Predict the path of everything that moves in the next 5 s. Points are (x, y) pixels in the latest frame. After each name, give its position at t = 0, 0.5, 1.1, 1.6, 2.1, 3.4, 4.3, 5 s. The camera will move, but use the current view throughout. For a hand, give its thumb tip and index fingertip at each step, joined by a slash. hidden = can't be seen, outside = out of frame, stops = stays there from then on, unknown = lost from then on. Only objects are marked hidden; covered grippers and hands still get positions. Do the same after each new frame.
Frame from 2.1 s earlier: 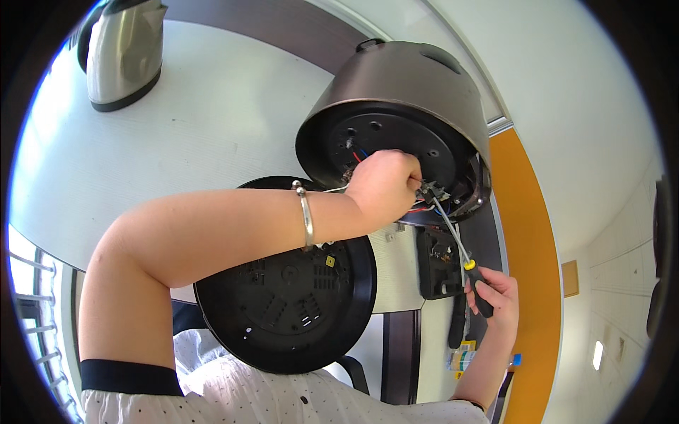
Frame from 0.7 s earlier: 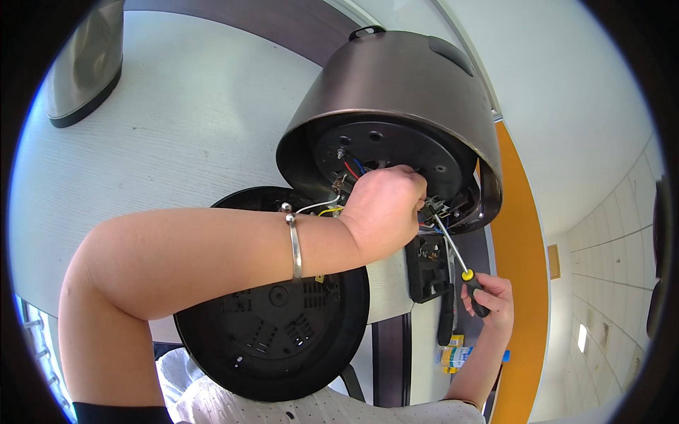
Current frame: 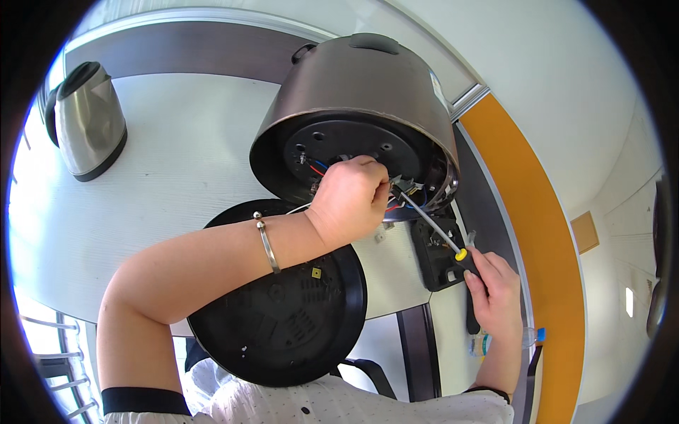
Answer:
yellow and black screwdriver: (460, 254) (454, 256) (440, 263) (449, 252) (444, 252) (442, 265) stops
right hand: (470, 273)/(473, 250) (457, 273)/(464, 255) (443, 269)/(441, 257) (450, 260)/(449, 239) (442, 250)/(427, 259) (424, 233)/(412, 265) (425, 235)/(416, 265) (419, 229)/(414, 266)

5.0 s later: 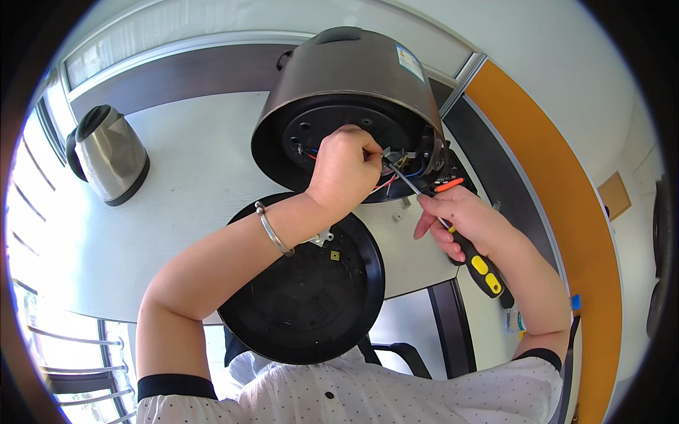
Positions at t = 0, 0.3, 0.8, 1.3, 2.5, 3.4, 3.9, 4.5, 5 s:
yellow and black screwdriver: (451, 230) (449, 236) (439, 239) (439, 245) (396, 241) (421, 257) stops
left hand: (372, 157)/(374, 152) (371, 156)/(373, 151) (372, 159)/(370, 151) (371, 168)/(371, 151) (332, 202)/(332, 186) (354, 186)/(372, 166) (349, 170)/(363, 151) (356, 167)/(366, 148) (321, 186)/(323, 166)
right hand: (419, 198)/(422, 235) (422, 195)/(423, 235) (412, 200)/(404, 232) (416, 207)/(407, 236) (390, 246)/(390, 233) (418, 208)/(450, 180) (402, 163)/(432, 136) stops

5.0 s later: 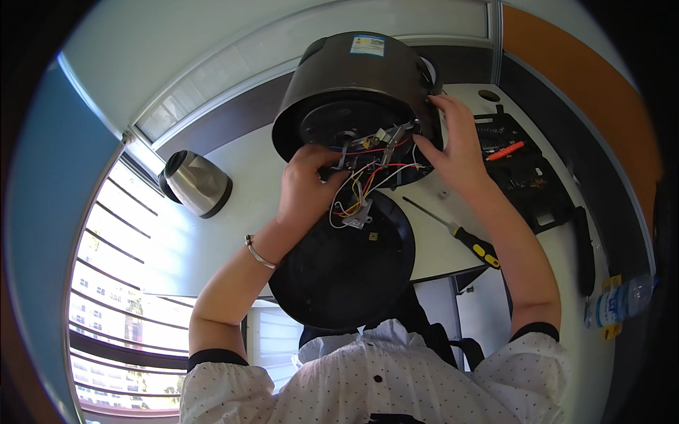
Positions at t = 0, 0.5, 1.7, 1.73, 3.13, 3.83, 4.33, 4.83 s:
left hand: (343, 176)/(339, 158) (302, 301)/(192, 84) (354, 161)/(354, 133) (368, 152)/(368, 124) (393, 125)/(404, 114) (384, 127)/(390, 121) (357, 157)/(349, 140) (329, 203)/(326, 190)
right hand: (420, 137)/(433, 98) (426, 135)/(436, 98) (422, 143)/(429, 100) (421, 143)/(427, 101) (416, 141)/(429, 101) (418, 139)/(424, 101) (425, 142)/(426, 97) (433, 143)/(439, 100)

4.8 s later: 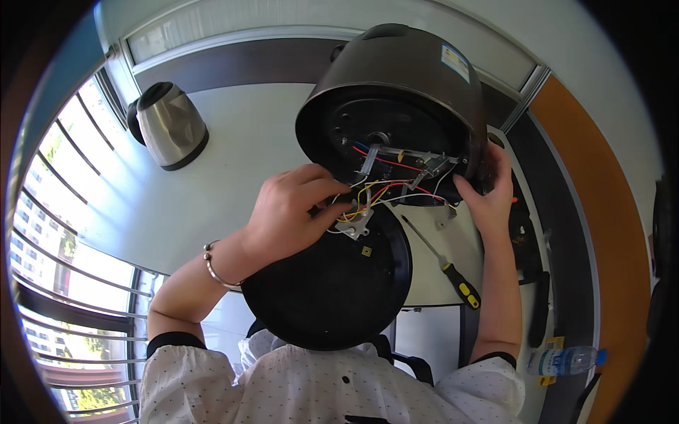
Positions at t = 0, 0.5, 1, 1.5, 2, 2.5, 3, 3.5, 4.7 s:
small silver metal bracket: (368, 161) (368, 161) (368, 161) (370, 155) (368, 155) (369, 153) (369, 149) (374, 155) (387, 156)
left hand: (338, 207)/(341, 191) (316, 228)/(319, 216) (345, 179)/(348, 165) (361, 182)/(366, 176) (361, 190)/(365, 175) (363, 184)/(373, 168) (368, 193)/(386, 174) (366, 176)/(384, 161) (374, 180)/(380, 174)
right hand: (457, 179)/(482, 143) (460, 176)/(492, 148) (460, 185)/(500, 150) (438, 185)/(442, 176) (437, 172)/(440, 166) (440, 166)/(442, 162) (440, 164)/(444, 161) (437, 164)/(440, 161) (433, 168)/(434, 162)

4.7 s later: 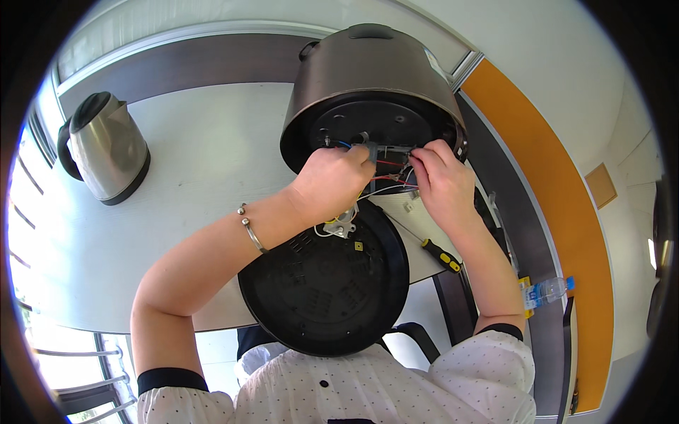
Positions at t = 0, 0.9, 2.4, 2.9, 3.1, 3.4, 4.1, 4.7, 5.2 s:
small silver metal bracket: (371, 154) (390, 145) (346, 159) (350, 167) (351, 177) (365, 197) hidden hidden (438, 199)
left hand: (357, 177)/(363, 171) (397, 160)/(396, 161) (336, 158)/(335, 160) (337, 169)/(336, 171) (346, 177)/(343, 176) (355, 199)/(354, 193) (455, 290)/(469, 269) (471, 315)/(495, 294) (383, 217)/(411, 165)
right hand: (415, 161)/(417, 156) (416, 166)/(416, 156) (411, 168)/(412, 156) (419, 167)/(419, 153) (424, 182)/(429, 170) (417, 214)/(425, 200) (394, 275)/(400, 259) (401, 279)/(402, 263) (445, 203)/(439, 189)

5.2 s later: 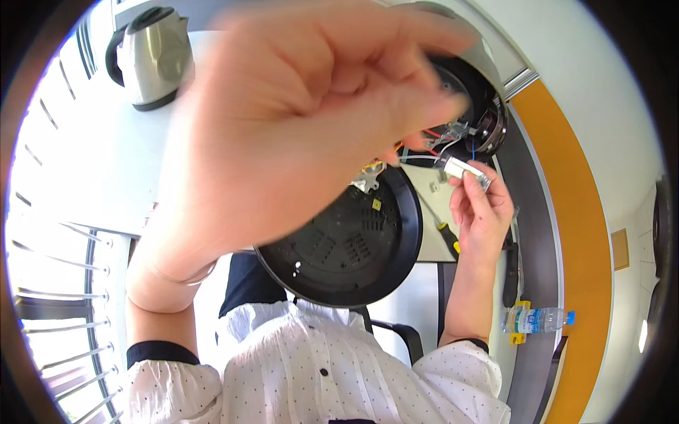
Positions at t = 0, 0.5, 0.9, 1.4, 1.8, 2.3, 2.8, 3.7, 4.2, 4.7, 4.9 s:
small silver metal bracket: (465, 172) (416, 174) (393, 131) (390, 107) (398, 105) (398, 101) (411, 160) (407, 135) (403, 129) stops
left hand: (415, 102)/(447, 74) (391, 173)/(410, 157) (383, 129)/(392, 125) (394, 116)/(394, 120) (399, 112)/(392, 119) (396, 111)/(391, 117) (384, 147)/(410, 140) (389, 132)/(401, 125) (395, 111)/(400, 105) (393, 110)/(400, 106) (398, 110)/(406, 107)
right hand: (471, 176)/(468, 163) (413, 177)/(419, 162) (400, 170)/(417, 145) (428, 205)/(448, 186) (424, 213)/(443, 195) (423, 219)/(441, 198) (410, 192)/(437, 165) (398, 155)/(404, 147) (387, 158)/(393, 147) stops

